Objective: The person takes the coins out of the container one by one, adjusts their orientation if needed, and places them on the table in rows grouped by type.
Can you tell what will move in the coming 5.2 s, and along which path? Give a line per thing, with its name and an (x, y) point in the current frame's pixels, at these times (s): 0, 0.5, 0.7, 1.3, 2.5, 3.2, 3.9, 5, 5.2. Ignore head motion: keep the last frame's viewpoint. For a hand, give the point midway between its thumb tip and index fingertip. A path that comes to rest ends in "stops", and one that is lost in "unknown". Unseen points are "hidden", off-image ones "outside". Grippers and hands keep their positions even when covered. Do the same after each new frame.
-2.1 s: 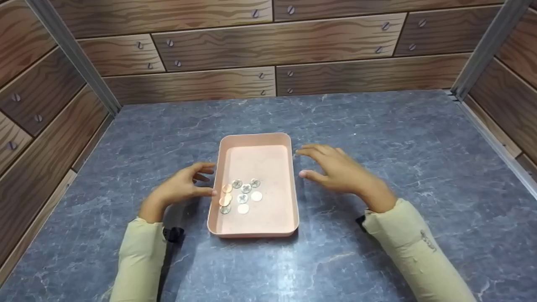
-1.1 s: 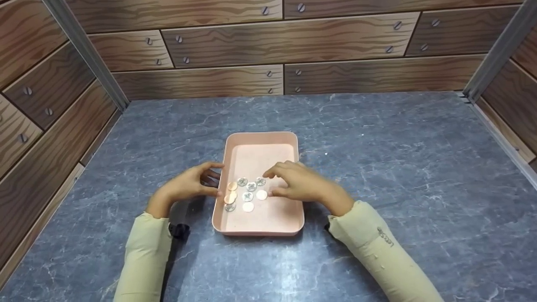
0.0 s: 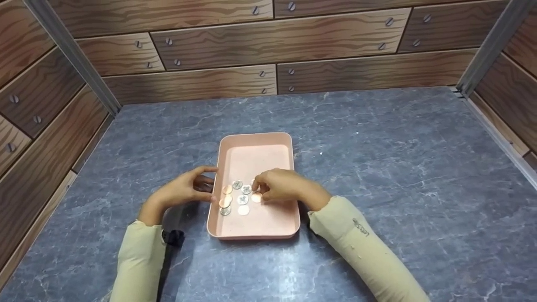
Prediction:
small copper coin: (257, 198) (257, 198) (257, 198) (258, 198) (260, 197) (284, 168) (312, 157) (315, 165) (316, 164)
right hand: (267, 200) (267, 200) (268, 200) (271, 200) (268, 198) (292, 172) (317, 160) (321, 168) (323, 168)

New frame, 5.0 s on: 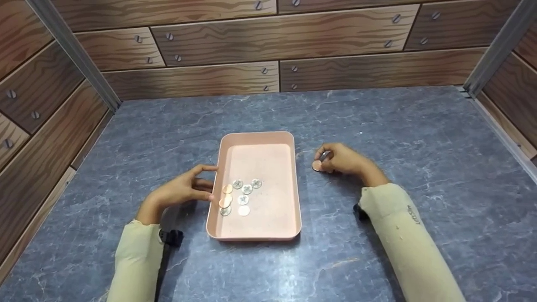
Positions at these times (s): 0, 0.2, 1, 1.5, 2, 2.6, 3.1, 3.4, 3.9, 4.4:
right hand: (323, 169) (326, 169) (326, 170) (329, 167) (319, 162) (293, 167) (276, 171) (271, 176) (269, 180) (269, 184)

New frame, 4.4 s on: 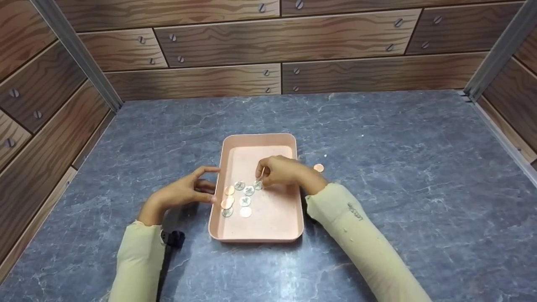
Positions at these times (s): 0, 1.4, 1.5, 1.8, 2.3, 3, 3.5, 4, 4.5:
silver coin: (258, 185) (259, 183) (259, 183) (260, 183) (263, 174) (273, 173) (299, 179) (307, 192) (315, 193)
right hand: (270, 185) (271, 186) (270, 186) (270, 186) (272, 178) (281, 177) (305, 183) (314, 195) (322, 196)

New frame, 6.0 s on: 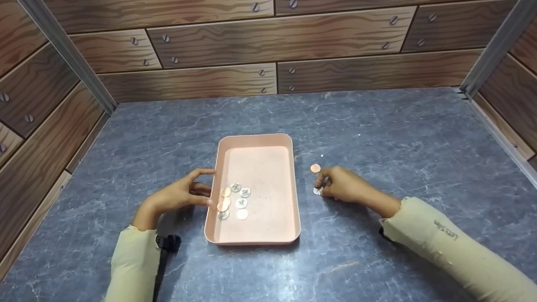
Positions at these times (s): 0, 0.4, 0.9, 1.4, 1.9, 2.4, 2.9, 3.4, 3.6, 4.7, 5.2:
right hand: (327, 194) (327, 194) (321, 182) (296, 183) (265, 199) (258, 207) (256, 212) stops

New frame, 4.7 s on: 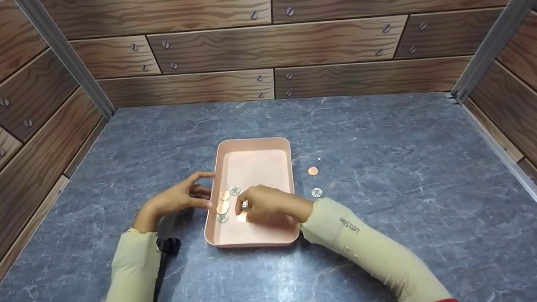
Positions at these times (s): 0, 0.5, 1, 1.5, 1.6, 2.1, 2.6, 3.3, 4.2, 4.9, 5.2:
copper coin: (242, 216) (245, 215) (248, 215) (246, 218) (247, 218) (249, 223) (248, 229) (250, 228) (255, 224) (275, 199) (293, 188)
right hand: (255, 219) (257, 217) (260, 216) (259, 218) (259, 219) (260, 219) (258, 228) (260, 233) (262, 227) (282, 202) (299, 192)

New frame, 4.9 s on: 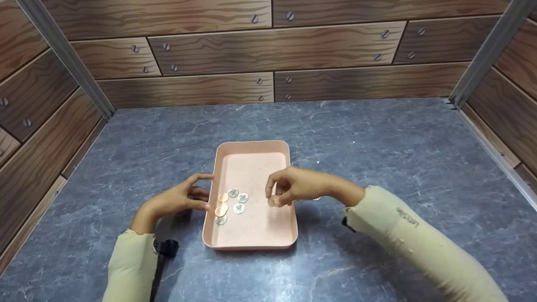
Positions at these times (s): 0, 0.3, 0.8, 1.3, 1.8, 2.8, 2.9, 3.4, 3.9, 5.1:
copper coin: (274, 201) (292, 191) (316, 177) (326, 173) (329, 173) (328, 173) (328, 173) (329, 173) (328, 173) hidden
right hand: (280, 205) (297, 195) (320, 181) (329, 177) (333, 177) (332, 177) (332, 177) (333, 176) (329, 174) (273, 180)

